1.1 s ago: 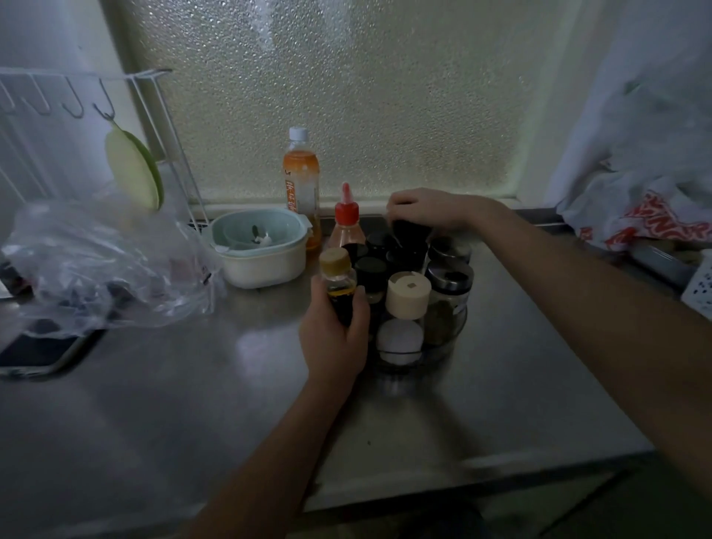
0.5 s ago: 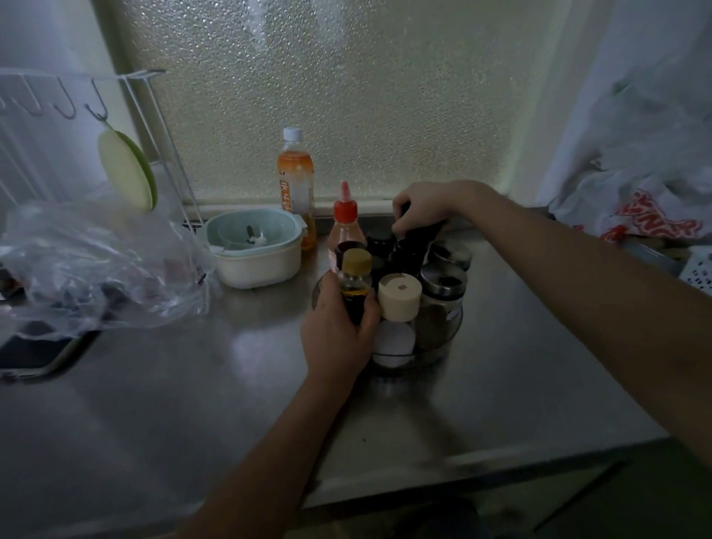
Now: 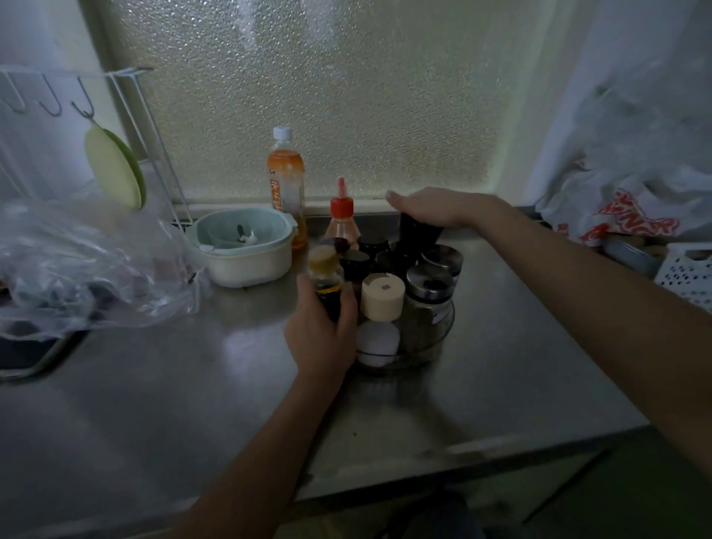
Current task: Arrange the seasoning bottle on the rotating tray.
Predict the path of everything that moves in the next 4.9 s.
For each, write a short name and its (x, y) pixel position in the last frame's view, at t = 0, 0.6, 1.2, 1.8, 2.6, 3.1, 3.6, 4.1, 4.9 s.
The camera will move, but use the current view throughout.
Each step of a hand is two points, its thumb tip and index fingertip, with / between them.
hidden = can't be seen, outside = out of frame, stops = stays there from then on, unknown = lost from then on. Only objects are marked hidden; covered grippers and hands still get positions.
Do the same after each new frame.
small yellow-capped dark sauce bottle: (327, 284) (331, 288) (331, 287) (289, 276) (344, 293) (346, 296) (344, 297) (343, 269) (343, 236)
red-nozzle squeeze bottle: (342, 231) (363, 215) (364, 233) (327, 262) (327, 262) (327, 262) (327, 262) (324, 240) (326, 207)
tall black pepper grinder: (417, 237) (359, 239) (359, 239) (359, 239) (359, 239) (359, 239) (359, 239) (348, 209) (337, 182)
round rotating tray of spice jars: (389, 328) (389, 328) (389, 328) (387, 325) (385, 329) (384, 333) (382, 333) (370, 296) (358, 258)
left hand: (346, 285)/(331, 282) (347, 287)/(339, 278) (348, 287)/(338, 286) (303, 280)/(289, 274) (354, 298)/(346, 282) (371, 310)/(340, 276) (303, 288)/(284, 290) (306, 279)/(295, 274) (320, 253)/(308, 245)
right hand: (384, 193)/(400, 212) (353, 192)/(363, 185) (366, 184)/(387, 210) (448, 305)/(436, 289) (448, 290)/(439, 284) (414, 320)/(473, 271) (430, 346)/(449, 329) (405, 302)/(403, 305) (399, 259)/(391, 260)

